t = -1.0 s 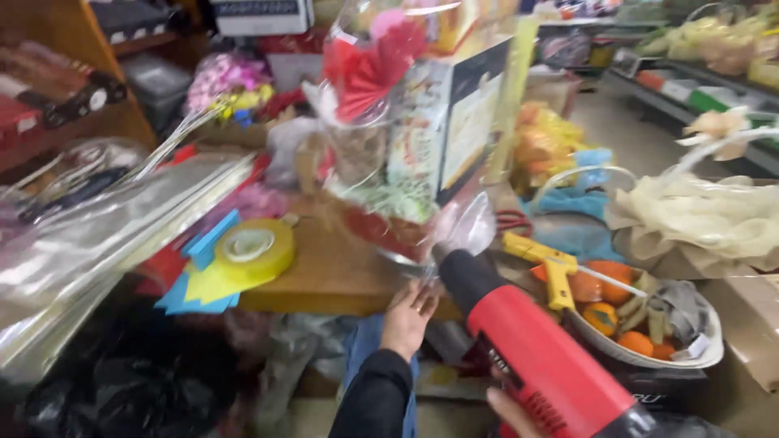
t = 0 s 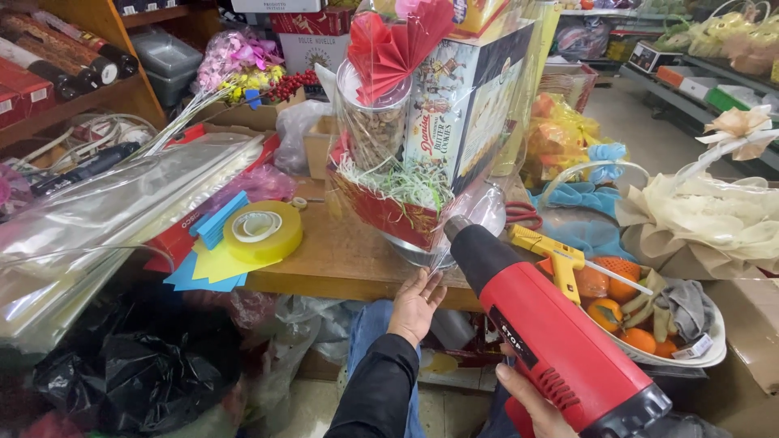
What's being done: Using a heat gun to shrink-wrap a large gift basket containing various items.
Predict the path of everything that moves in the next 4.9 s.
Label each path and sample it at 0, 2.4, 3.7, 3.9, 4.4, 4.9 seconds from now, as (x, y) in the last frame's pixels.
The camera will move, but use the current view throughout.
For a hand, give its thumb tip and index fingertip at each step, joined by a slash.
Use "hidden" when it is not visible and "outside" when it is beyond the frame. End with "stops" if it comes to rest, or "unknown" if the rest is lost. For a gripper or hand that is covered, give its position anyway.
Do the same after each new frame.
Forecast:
red and black heat gun: (550, 335) (525, 350) (509, 347) (508, 349) (535, 340) (538, 343)
right hand: (503, 363)/(515, 343) (486, 390)/(493, 369) (473, 385)/(481, 365) (472, 386)/(481, 366) (490, 371)/(498, 349) (491, 370)/(499, 349)

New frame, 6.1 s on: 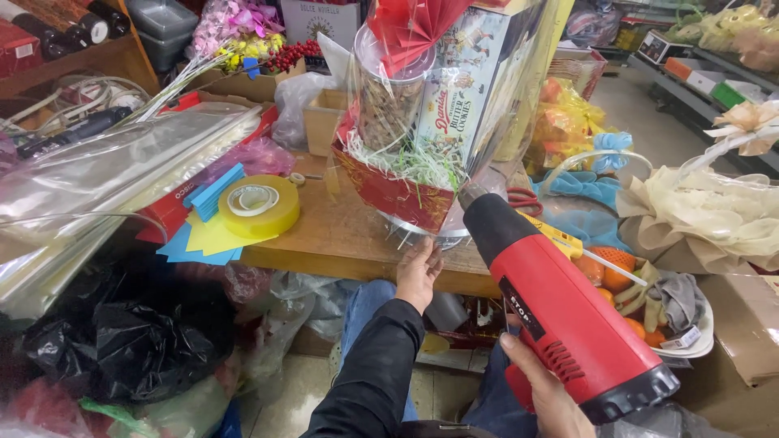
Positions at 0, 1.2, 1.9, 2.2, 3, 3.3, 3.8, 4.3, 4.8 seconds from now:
red and black heat gun: (560, 310) hidden hidden (533, 322) (514, 322) (517, 323) (518, 325) (519, 326) (530, 325)
left hand: (431, 240)/(427, 240) (429, 240)/(426, 239) (428, 241)/(425, 241) (428, 242)/(426, 242) (431, 241)/(427, 243) (437, 242)/(433, 244) (440, 242)/(436, 239) (439, 252)/(432, 255) (341, 216)/(377, 212)

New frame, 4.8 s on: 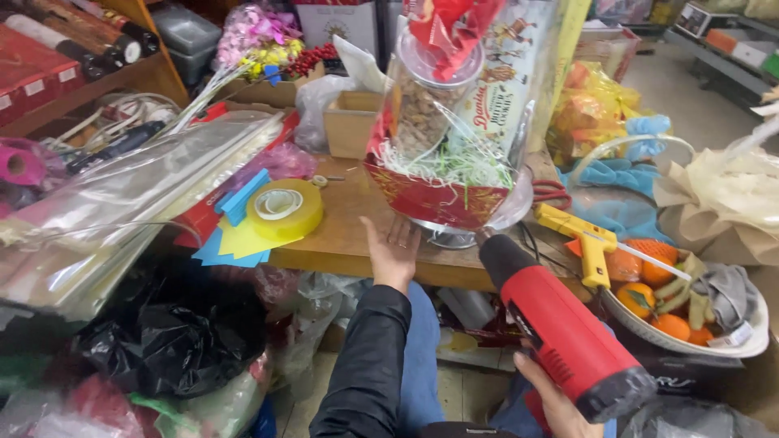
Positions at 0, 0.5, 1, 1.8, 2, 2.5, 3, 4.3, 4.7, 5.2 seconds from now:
red and black heat gun: (560, 326) (567, 325) (587, 328) (586, 335) (589, 335) (582, 330) (566, 332) (550, 335) stops
cellophane-wrapped gift basket: (456, 107) (458, 105) (488, 109) (505, 96) (509, 97) (504, 97) (503, 100) (499, 104) stops
round silver turntable: (450, 229) (447, 227) (453, 226) (440, 208) stops
left hand: (361, 218)/(397, 213) (372, 208)/(382, 209) (410, 228)/(417, 228) (453, 234)/(448, 236) (450, 234)/(446, 234) (445, 234)/(443, 237) (443, 235)/(440, 241) (445, 236)/(443, 234) stops
right hand: (521, 356)/(532, 341) (527, 355)/(536, 338) (545, 380)/(538, 357) (549, 380)/(539, 362) (539, 368)/(538, 360) (527, 360)/(549, 348) (523, 363)/(544, 366) (515, 361)/(530, 357) (515, 363)/(533, 363) (511, 365)/(527, 357)

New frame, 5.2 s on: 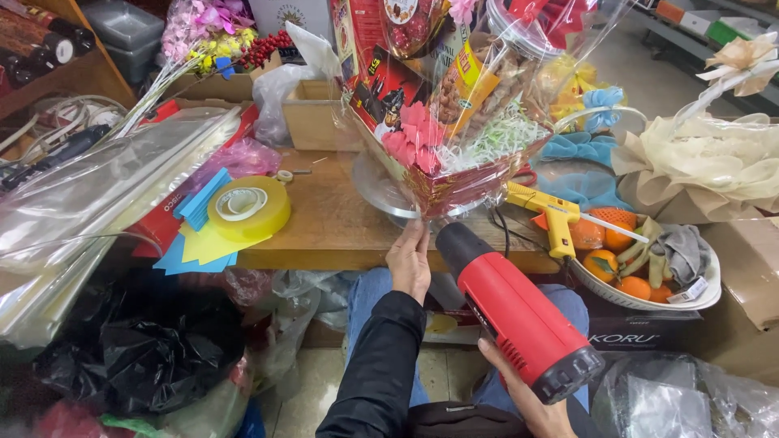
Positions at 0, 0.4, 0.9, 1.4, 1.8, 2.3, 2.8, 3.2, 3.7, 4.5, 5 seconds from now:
red and black heat gun: (515, 310) (512, 310) (511, 312) (551, 320) (541, 322) (515, 299) (533, 294) (507, 293) (518, 287) (563, 285) (588, 279)
cellophane-wrapped gift basket: (455, 88) (456, 87) (456, 89) (458, 90) (456, 96) (443, 94) (444, 91) stops
left hand: (419, 224)/(414, 219) (426, 229)/(421, 224) (431, 230)/(424, 225) (432, 241)/(423, 228) (452, 228)/(447, 225) (427, 223)/(418, 227) (425, 223)/(417, 227) (428, 230)/(418, 225) (426, 223)/(419, 228) stops
right hand: (485, 342)/(500, 333) (483, 343)/(501, 329) (484, 345)/(505, 329) (513, 348)/(535, 348) (507, 350)/(529, 372) (485, 327)/(503, 339) (492, 325)/(509, 330) (471, 327)/(490, 310) (481, 320)/(500, 317) (515, 311)/(527, 291) (534, 305)/(543, 291)

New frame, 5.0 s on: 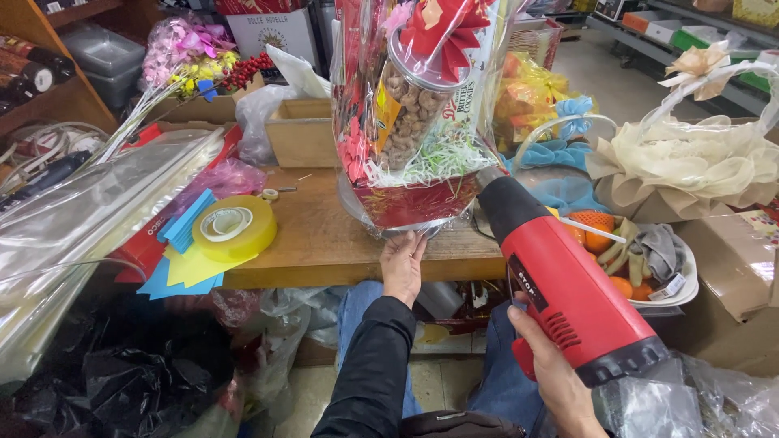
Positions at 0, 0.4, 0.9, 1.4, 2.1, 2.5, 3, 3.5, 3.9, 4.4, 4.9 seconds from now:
red and black heat gun: (566, 280) (574, 279) (515, 291) (486, 290) (528, 281) (561, 269) (535, 296) (527, 300) (526, 303) (529, 302) (514, 303)
right hand: (517, 308)/(524, 294) (525, 304)/(533, 290) (476, 322)/(493, 332) (456, 324)/(471, 323) (483, 311)/(491, 293) (513, 300)/(520, 286) (499, 324)/(509, 312) (496, 331)/(504, 320) (496, 332)/(502, 323) (497, 331)/(504, 321) (487, 333)/(492, 322)

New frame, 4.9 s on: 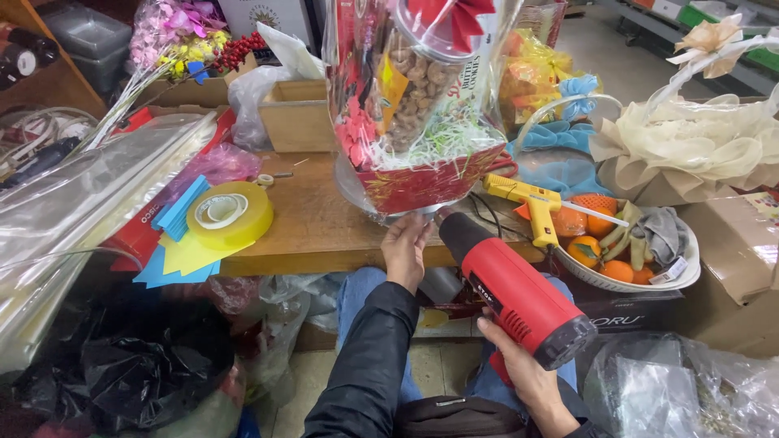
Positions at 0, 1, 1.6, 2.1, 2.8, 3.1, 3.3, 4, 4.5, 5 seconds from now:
red and black heat gun: (511, 288) (501, 297) (510, 296) (541, 297) (545, 298) (549, 297) (550, 297) (553, 288) (537, 281) (572, 271)
cellophane-wrapped gift basket: (417, 90) (424, 88) (428, 84) (428, 83) (424, 84) (424, 85) (422, 85) (428, 81) stops
left hand: (421, 219)/(413, 220) (402, 221)/(400, 224) (408, 220)/(405, 224) (409, 219)/(407, 224) (408, 220)/(404, 225) (405, 221)/(401, 224) (402, 220)/(399, 225) stops
right hand: (484, 319)/(489, 308) (475, 329)/(480, 313) (479, 328)/(484, 308) (496, 324)/(504, 303) (501, 323)/(511, 305) (506, 318)/(518, 302) (508, 319)/(518, 304) (506, 315)/(521, 304) (494, 316)/(518, 289) (522, 295)/(530, 278)

